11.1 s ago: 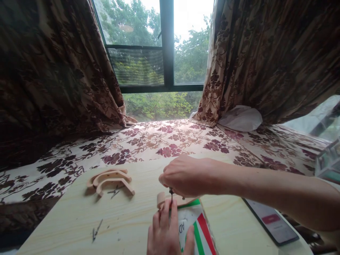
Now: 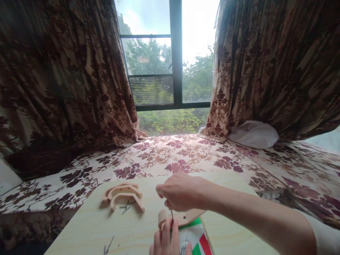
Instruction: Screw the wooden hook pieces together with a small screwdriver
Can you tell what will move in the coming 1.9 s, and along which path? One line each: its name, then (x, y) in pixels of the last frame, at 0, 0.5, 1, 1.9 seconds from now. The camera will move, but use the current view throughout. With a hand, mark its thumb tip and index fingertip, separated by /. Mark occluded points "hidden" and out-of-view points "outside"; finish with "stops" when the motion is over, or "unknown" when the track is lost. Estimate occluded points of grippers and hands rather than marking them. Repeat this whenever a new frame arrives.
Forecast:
right hand: (169, 202)/(166, 199) (171, 202)/(168, 202) (172, 204)/(171, 203) (174, 202)/(171, 203)

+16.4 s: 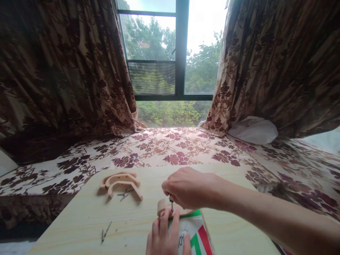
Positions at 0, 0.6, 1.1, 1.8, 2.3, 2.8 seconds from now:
right hand: (177, 195)/(176, 198) (176, 196)/(173, 199) (175, 195)/(176, 197) (174, 196)/(171, 194) (175, 196)/(175, 196) (175, 195)/(176, 199)

